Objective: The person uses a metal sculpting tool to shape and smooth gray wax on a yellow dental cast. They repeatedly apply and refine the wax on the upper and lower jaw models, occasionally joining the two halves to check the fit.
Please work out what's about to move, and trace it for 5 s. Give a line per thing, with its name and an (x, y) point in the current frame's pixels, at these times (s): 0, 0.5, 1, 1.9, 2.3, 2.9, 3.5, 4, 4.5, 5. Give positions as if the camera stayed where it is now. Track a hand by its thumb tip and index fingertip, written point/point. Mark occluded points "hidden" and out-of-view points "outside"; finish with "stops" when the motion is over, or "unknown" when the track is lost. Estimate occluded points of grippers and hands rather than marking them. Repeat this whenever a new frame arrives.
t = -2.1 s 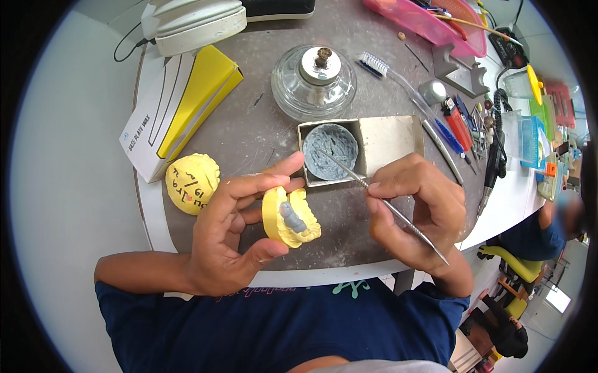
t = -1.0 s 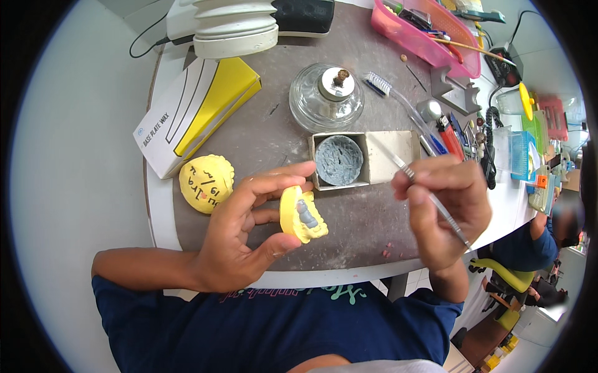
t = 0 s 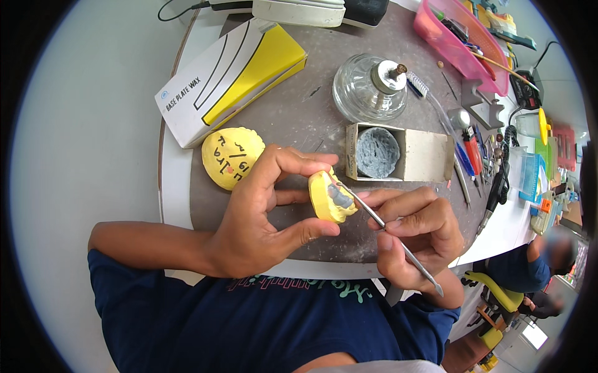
metal sculpting tool: (391, 234) (390, 233) (390, 233) (470, 148) (464, 144) (415, 201) (416, 200) (472, 141) (401, 231) (388, 229)
left hand: (333, 235)/(318, 169) (334, 236)/(320, 170) (335, 235)/(320, 169) (328, 224)/(321, 159) (328, 224)/(321, 159) (331, 232)/(327, 166) (332, 232)/(325, 164) (328, 226)/(321, 158) (335, 227)/(318, 154) (336, 229)/(319, 159)

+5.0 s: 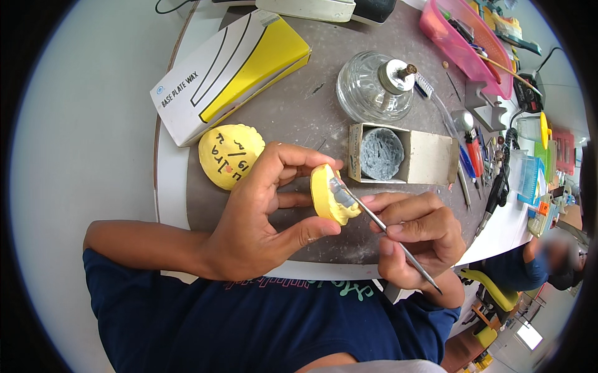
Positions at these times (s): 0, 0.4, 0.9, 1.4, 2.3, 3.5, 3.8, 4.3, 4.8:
metal sculpting tool: (390, 234) (388, 236) (388, 236) (387, 236) (388, 233) (533, 217) (514, 220) (503, 198) (477, 141)
right hand: (373, 238)/(388, 227) (372, 237)/(387, 228) (372, 237)/(387, 228) (370, 236)/(386, 228) (369, 236)/(386, 228) (535, 237)/(542, 209) (503, 214)/(496, 208) (502, 182)/(506, 178) (473, 118)/(474, 125)

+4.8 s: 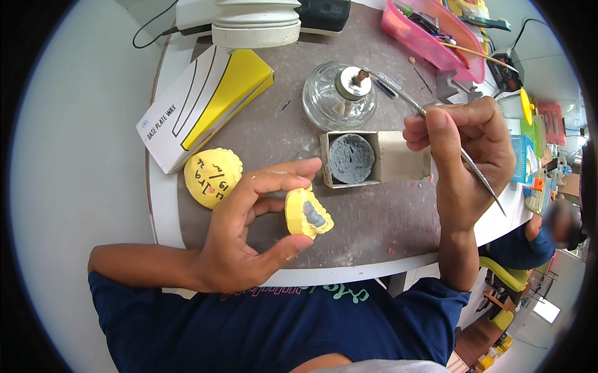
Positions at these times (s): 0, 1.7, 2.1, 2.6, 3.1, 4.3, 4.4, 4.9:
yellow dental cast with gray wax: (307, 213) (303, 221) (302, 219) (297, 208) (300, 211) (293, 216) stops
metal sculpting tool: (444, 133) (393, 207) (426, 200) (450, 149) (365, 243) (357, 248) stops
left hand: (310, 242)/(302, 184) (306, 259)/(294, 189) (305, 256)/(293, 190) (304, 245)/(280, 179) (309, 253)/(282, 182) (303, 256)/(279, 187) stops
right hand: (435, 109)/(439, 117) (375, 199)/(388, 197) (404, 197)/(423, 189) (446, 152)/(452, 132) (348, 249)/(362, 233) (343, 250)/(353, 239) stops

